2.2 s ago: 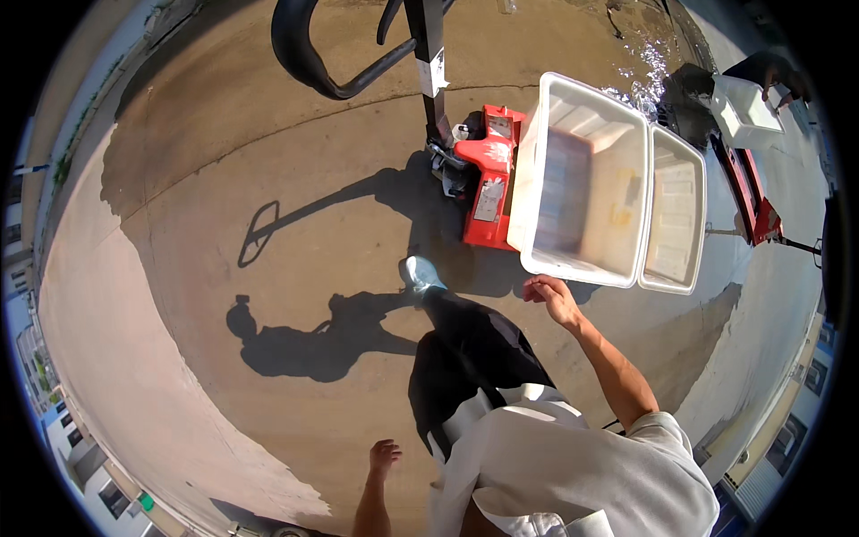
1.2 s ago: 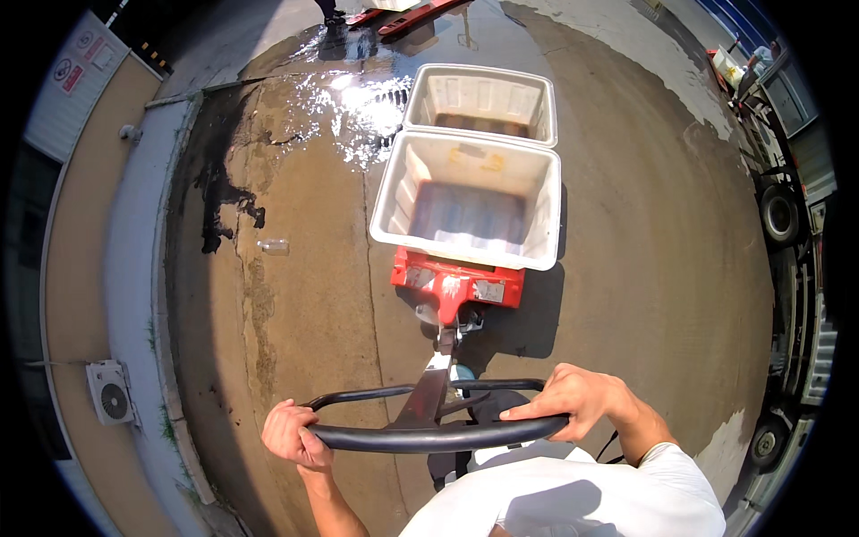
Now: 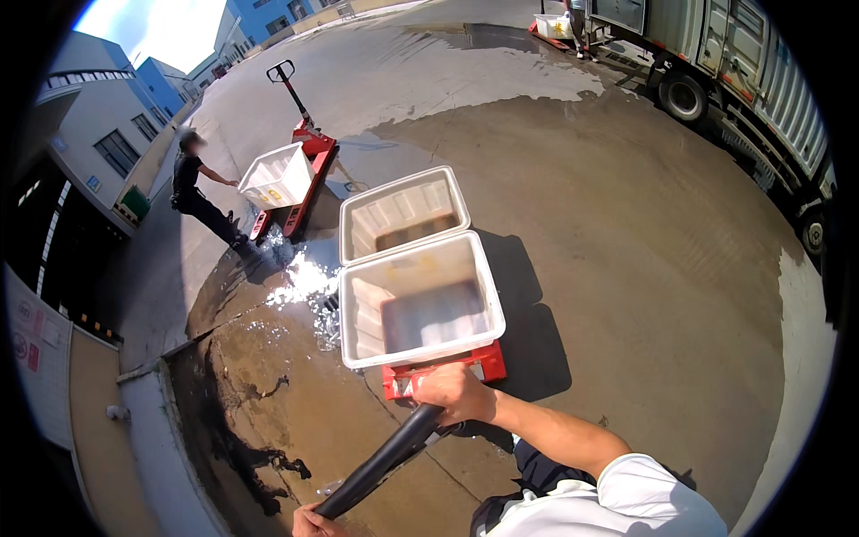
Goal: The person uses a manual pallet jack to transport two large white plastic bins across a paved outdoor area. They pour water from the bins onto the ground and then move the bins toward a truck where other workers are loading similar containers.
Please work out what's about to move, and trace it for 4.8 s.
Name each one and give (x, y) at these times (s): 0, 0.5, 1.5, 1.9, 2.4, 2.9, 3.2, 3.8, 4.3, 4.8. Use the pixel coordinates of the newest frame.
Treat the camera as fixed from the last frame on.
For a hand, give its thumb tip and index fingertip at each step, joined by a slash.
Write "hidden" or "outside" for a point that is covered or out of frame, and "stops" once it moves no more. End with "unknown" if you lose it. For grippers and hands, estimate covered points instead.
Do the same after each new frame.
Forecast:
red manual pallet jack: (436, 372) (393, 332) (371, 222) (381, 173) (396, 121) (423, 102) (441, 84) (477, 42) (505, 30) (525, 21)
large white plastic bin: (419, 301) (392, 266) (392, 180) (404, 145) (425, 107) (449, 88) (465, 73) (496, 41) (514, 31) (529, 21)
large white plastic bin: (401, 215) (387, 152) (393, 82) (410, 55) (434, 33) (466, 29) (479, 19) outside outside outside
left hand: (311, 506)/(314, 505) (221, 410)/(235, 419) (202, 233)/(208, 239) (239, 161)/(244, 168) (285, 91)/(287, 97) (308, 68)/(310, 74) (339, 49)/(341, 54) (411, 11)/(410, 17) outside/(449, 6) outside
right hand: (428, 407)/(428, 399) (327, 338)/(328, 332) (283, 206)/(283, 197) (311, 142)/(313, 135) (338, 90)/(342, 86) (364, 60)/(366, 57) (392, 45)/(394, 40) (457, 15)/(459, 12) (495, 10)/(496, 9) (533, 9)/(534, 8)

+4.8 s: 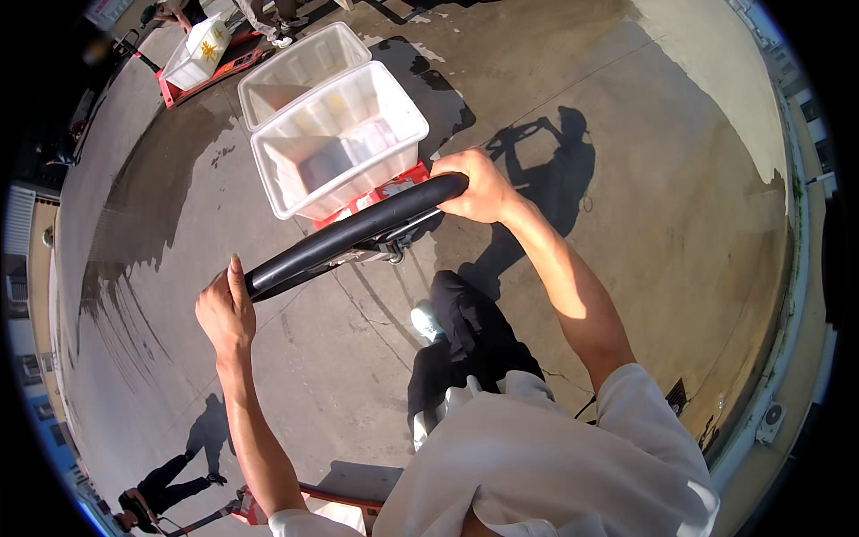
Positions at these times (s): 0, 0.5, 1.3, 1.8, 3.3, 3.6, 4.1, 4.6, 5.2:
red manual pallet jack: (376, 199) (331, 152) (320, 105) (314, 114) (294, 106) (285, 126) (287, 139) (288, 164) (296, 156)
large white plastic bin: (340, 142) (318, 121) (309, 96) (306, 90) (301, 93) stops
large white plastic bin: (302, 74) (284, 58) (278, 39) (273, 32) (264, 40) (257, 47) stops
left hand: (233, 255)/(231, 294) (183, 228)/(194, 259) (208, 155)/(210, 181) (213, 165)/(216, 182) (232, 119)/(234, 131) (239, 106)/(242, 119) (242, 109)/(244, 122) stops
right hand: (442, 205)/(438, 189) (388, 159)/(385, 145) (366, 115)/(368, 106) (355, 131)/(357, 125) (383, 103)/(387, 96) (393, 96)/(398, 90) (393, 98)/(399, 93) (403, 98)/(409, 91) (401, 102)/(406, 95)

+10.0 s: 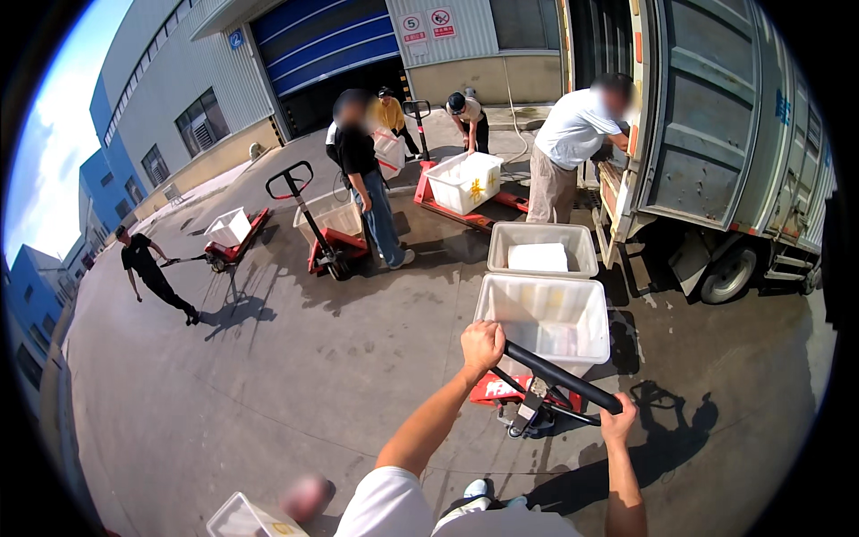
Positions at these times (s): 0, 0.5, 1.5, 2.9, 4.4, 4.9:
red manual pallet jack: (525, 389) (530, 390) (535, 388) (538, 379) (521, 372) (502, 379)
left hand: (500, 327)/(495, 335) (497, 327)/(493, 335) (493, 329)/(488, 338) (496, 319)/(491, 329) (509, 321)/(505, 329) (525, 324)/(519, 332)
right hand: (603, 403)/(609, 400) (602, 402)/(607, 402) (600, 407)/(606, 403) (605, 398)/(613, 397) (621, 400)/(628, 396) (641, 401)/(647, 395)

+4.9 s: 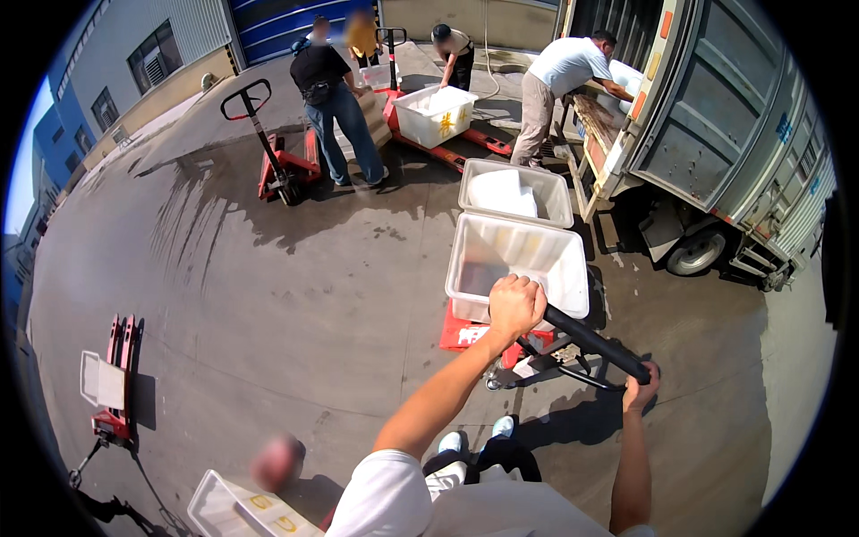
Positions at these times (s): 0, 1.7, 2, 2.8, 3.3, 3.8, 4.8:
red manual pallet jack: (502, 342) (498, 342) (506, 345) (520, 345) (557, 324) (540, 307) (501, 294)
left hand: (540, 288)/(532, 296) (534, 296)/(526, 303) (529, 298)/(522, 304) (517, 283)/(523, 266) (518, 293)/(524, 282) (510, 318)/(512, 321) (549, 347)/(530, 340)
right hand: (633, 370)/(640, 365) (629, 376)/(636, 372) (625, 377)/(631, 377) (614, 377)/(622, 376) (588, 410)/(596, 403) (607, 413)/(609, 413) (643, 408)/(641, 415)

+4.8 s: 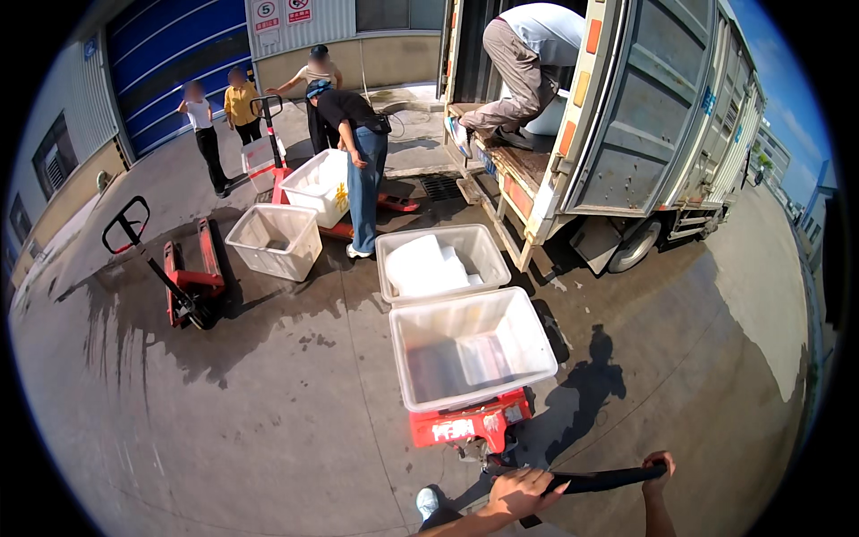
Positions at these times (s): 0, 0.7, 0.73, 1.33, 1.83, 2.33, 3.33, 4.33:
red manual pallet jack: (483, 422) (485, 420) (485, 419) (488, 414) (489, 424) (507, 417) (508, 418) (528, 412)
left hand: (565, 483)/(543, 483) (568, 464)/(547, 465) (568, 464)/(548, 463) (563, 447)/(543, 447) (557, 445)/(539, 442) (556, 444)/(539, 440) (546, 436)/(534, 436) (533, 444)/(520, 444)
right hand: (653, 458)/(652, 461) (667, 441)/(656, 444) (667, 441)/(656, 443) (648, 436)/(650, 435) (639, 427)/(637, 427) (646, 430)/(641, 430) (644, 427)/(642, 430) (636, 428)/(638, 429)

